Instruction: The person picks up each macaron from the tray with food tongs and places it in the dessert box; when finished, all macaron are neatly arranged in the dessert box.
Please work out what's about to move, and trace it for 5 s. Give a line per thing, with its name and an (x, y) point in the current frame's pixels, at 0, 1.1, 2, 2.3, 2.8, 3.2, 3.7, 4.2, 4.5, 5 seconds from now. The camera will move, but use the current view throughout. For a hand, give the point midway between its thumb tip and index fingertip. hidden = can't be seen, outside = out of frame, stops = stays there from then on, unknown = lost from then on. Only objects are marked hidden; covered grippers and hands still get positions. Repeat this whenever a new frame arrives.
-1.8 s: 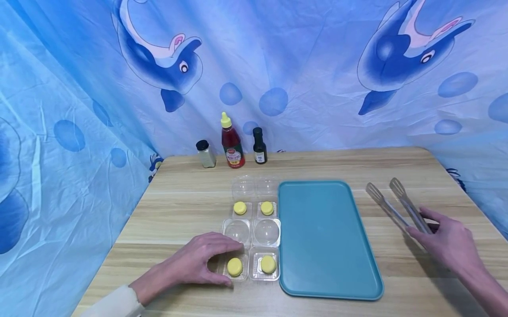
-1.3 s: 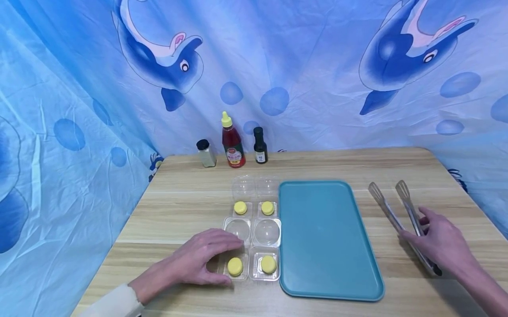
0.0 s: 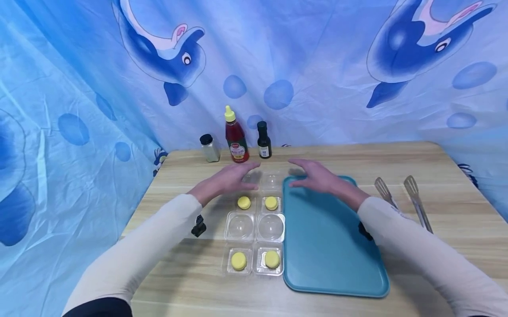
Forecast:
clear plastic dome lid: (271, 183) (272, 174) (269, 174) (270, 181) (271, 183) (272, 185) (270, 193) (271, 199) stops
left hand: (254, 175) (261, 173) (260, 174) (258, 175) (259, 181) (260, 184) (260, 193) (261, 198) stops
right hand: (285, 173) (278, 174) (276, 173) (277, 178) (279, 185) (279, 189) (272, 195) stops

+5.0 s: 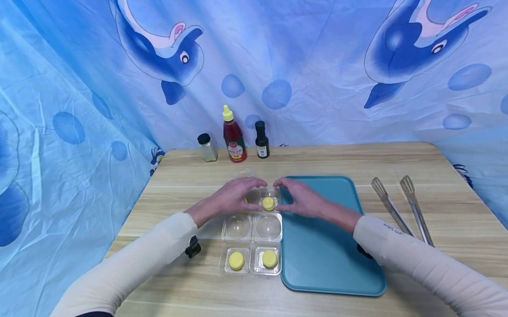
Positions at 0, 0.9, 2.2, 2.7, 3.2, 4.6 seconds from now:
right hand: (270, 198) (269, 199) (269, 198) (270, 198) (268, 199) (252, 174)

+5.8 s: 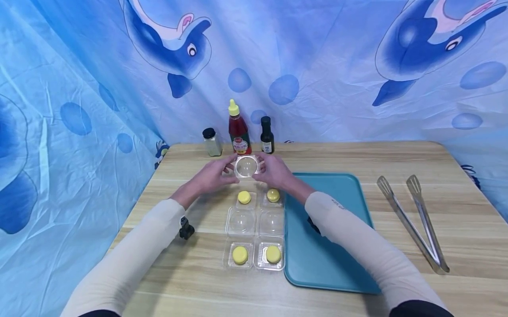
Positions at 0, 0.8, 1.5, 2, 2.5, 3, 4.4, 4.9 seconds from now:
clear plastic dome lid: (247, 167) (250, 170) (248, 177) (246, 179) (244, 191) stops
left hand: (233, 168) (238, 169) (235, 176) (235, 181) (234, 189) (233, 191) stops
right hand: (249, 166) (255, 164) (253, 178) (244, 181) (244, 189) (243, 192) (245, 192) (245, 195)

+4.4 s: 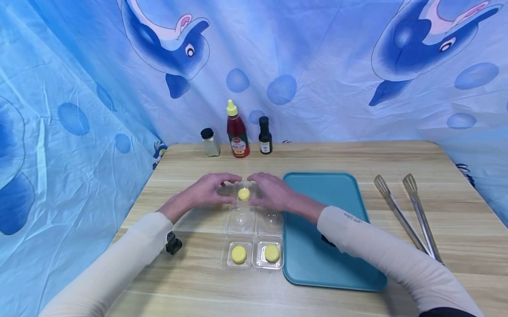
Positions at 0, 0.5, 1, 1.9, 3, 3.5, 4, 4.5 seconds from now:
clear plastic dome lid: (270, 222) (270, 222) (270, 222) (270, 222) (270, 221) (270, 221) (269, 213) (273, 203)
left hand: (233, 191) (234, 193) (235, 194) (248, 203) (256, 221) (256, 221) (256, 213) (258, 207)
right hand: (243, 191) (244, 195) (244, 195) (269, 203) (276, 221) (277, 223) (276, 214) (277, 200)

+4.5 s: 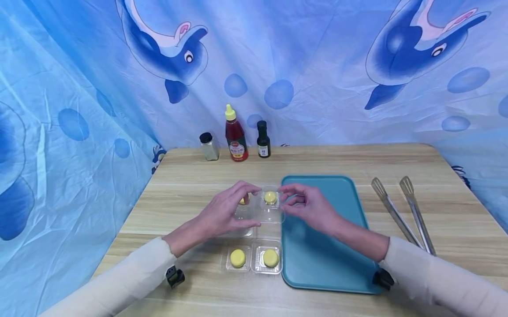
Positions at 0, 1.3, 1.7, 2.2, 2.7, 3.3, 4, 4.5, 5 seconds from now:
clear plastic dome lid: (271, 205) (270, 211) (269, 219) (268, 248) (268, 255) stops
left hand: (256, 209) (257, 213) (257, 223) (259, 251) (258, 261) (257, 262) (259, 262) (259, 261) (242, 214)
right hand: (275, 202) (275, 216) (270, 222) (269, 249) (266, 261) (266, 261) (267, 263) (265, 261) (256, 225)

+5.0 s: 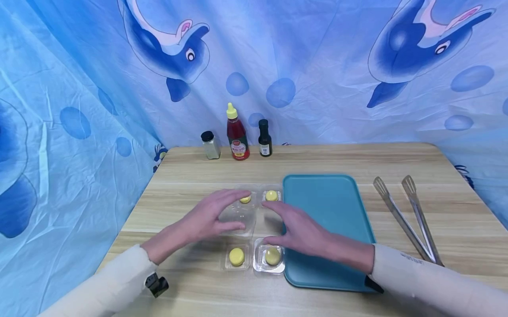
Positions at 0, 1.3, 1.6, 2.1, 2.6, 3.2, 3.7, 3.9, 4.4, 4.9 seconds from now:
clear plastic dome lid: (241, 220) (241, 220) (240, 222) (240, 217) (240, 210) (247, 203) (250, 200) (250, 201) (240, 208) (235, 229)
left hand: (244, 213) (223, 223) (224, 223) (224, 217) (228, 212) (235, 205) (237, 198) (237, 200) (229, 208) (227, 232)
right hand: (257, 224) (245, 224) (245, 224) (246, 218) (247, 209) (255, 200) (258, 202) (256, 203) (241, 208) (237, 230)

